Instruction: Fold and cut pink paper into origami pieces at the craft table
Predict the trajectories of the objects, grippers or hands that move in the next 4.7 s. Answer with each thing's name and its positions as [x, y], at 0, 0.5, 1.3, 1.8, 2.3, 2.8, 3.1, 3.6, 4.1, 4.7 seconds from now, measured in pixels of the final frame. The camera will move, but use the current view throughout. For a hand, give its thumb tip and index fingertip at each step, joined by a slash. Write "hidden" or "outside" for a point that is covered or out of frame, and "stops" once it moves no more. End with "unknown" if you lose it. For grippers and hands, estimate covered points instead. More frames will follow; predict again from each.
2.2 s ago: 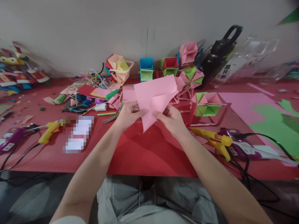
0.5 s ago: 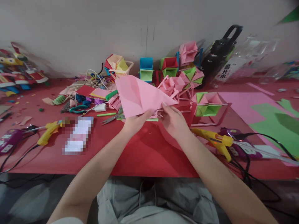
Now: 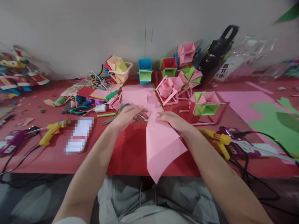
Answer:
pink paper sheet: [162, 144] [158, 145] [141, 127] [144, 130] [147, 127] [151, 125] [150, 123] stops
left hand: [145, 106]/[146, 112] [153, 116]/[146, 117] [132, 99]/[128, 95] [137, 101]/[130, 95] [134, 99]/[127, 96] [133, 100]/[126, 96] [131, 100]/[125, 96] stops
right hand: [156, 118]/[155, 119] [150, 123]/[155, 127] [147, 123]/[150, 126] [149, 120]/[154, 124] [152, 116]/[157, 118] [154, 115]/[160, 117] [154, 114]/[159, 115] stops

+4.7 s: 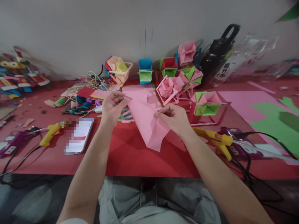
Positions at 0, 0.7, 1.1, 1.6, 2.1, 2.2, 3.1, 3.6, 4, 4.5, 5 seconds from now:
left hand: [130, 99]/[124, 97] [129, 99]/[123, 97] [129, 100]/[124, 97] [128, 99]/[123, 97] [127, 99]/[123, 97] [126, 98]/[122, 97] [137, 104]/[134, 100] [132, 101]/[129, 100] [128, 97]/[127, 100] [138, 102]/[136, 104] [139, 104]/[134, 111]

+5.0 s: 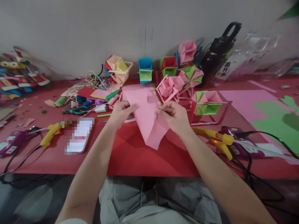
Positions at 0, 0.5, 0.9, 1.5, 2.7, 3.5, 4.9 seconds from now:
pink paper sheet: [150, 121] [150, 118] [150, 116] [149, 115] [155, 104] [154, 100] [139, 123]
left hand: [139, 103]/[134, 110] [143, 107]/[139, 111] [145, 109]/[141, 111] [144, 107]/[139, 114] [149, 113]/[141, 118] [138, 106]/[137, 110] [128, 110]/[132, 112]
right hand: [157, 111]/[162, 111] [159, 109]/[163, 109] [159, 109]/[163, 109] [160, 107]/[165, 108] [169, 101]/[173, 103] [167, 102]/[173, 101] [153, 118]/[153, 121]

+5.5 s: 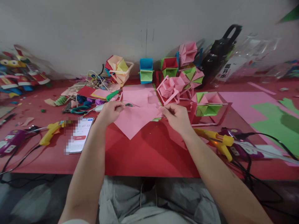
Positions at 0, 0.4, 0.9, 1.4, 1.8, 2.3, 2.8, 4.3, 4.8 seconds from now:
pink paper sheet: [135, 119] [136, 110] [148, 118] [150, 121] [151, 131] [150, 124] [149, 100] [152, 111] [140, 123]
left hand: [123, 107]/[125, 109] [122, 105]/[123, 107] [134, 110]/[134, 113] [136, 115]/[135, 118] [142, 122]/[139, 126] [141, 118]/[136, 123] [140, 105]/[138, 105] [154, 109]/[152, 111] [138, 101]/[137, 105]
right hand: [159, 107]/[163, 115] [173, 98]/[168, 102] [162, 104]/[159, 107] [169, 100]/[168, 105] [171, 100]/[166, 108] [179, 95]/[167, 94] [158, 109]/[161, 100] [154, 114]/[153, 111] [165, 105]/[158, 111]

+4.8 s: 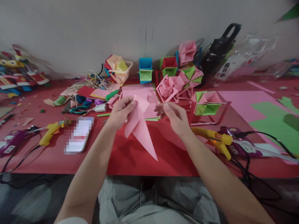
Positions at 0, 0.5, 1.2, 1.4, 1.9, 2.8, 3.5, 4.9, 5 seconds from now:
pink paper sheet: [140, 123] [153, 130] [152, 131] [152, 134] [152, 133] [143, 117] [144, 103] [144, 105] [147, 109]
left hand: [137, 101]/[137, 104] [154, 115]/[150, 117] [151, 111]/[146, 113] [150, 111]/[149, 111] [150, 111]/[147, 113] [127, 98]/[128, 103] [122, 94]/[125, 100] [135, 97]/[134, 102] [139, 100]/[136, 99]
right hand: [164, 105]/[157, 110] [154, 115]/[153, 114] [156, 113]/[155, 113] [156, 112]/[155, 113] [157, 112]/[155, 111] [154, 110]/[152, 114] [146, 119]/[147, 123] [161, 105]/[155, 101] [158, 108]/[156, 103]

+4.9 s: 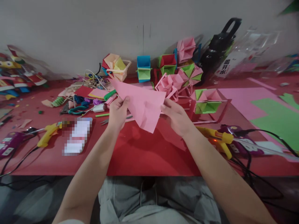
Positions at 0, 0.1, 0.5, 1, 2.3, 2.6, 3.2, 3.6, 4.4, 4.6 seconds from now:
pink paper sheet: [142, 105] [145, 109] [152, 133] [152, 137] [148, 141] [150, 143] [150, 141] [152, 115] [152, 108] [153, 110]
left hand: [133, 97]/[132, 102] [136, 99]/[134, 99] [129, 119]/[127, 109] [149, 155]/[150, 141] [143, 146]/[143, 124] [141, 142]/[144, 132] [139, 139]/[141, 130] [148, 115]/[146, 118] [150, 114]/[152, 112] [150, 114]/[152, 112]
right hand: [159, 104]/[153, 100] [156, 107]/[154, 102] [152, 122]/[150, 122] [151, 124]/[158, 125] [145, 130]/[143, 132] [143, 132]/[138, 123] [142, 130]/[142, 125] [153, 114]/[155, 112] [157, 111]/[155, 110] [157, 111]/[155, 110]

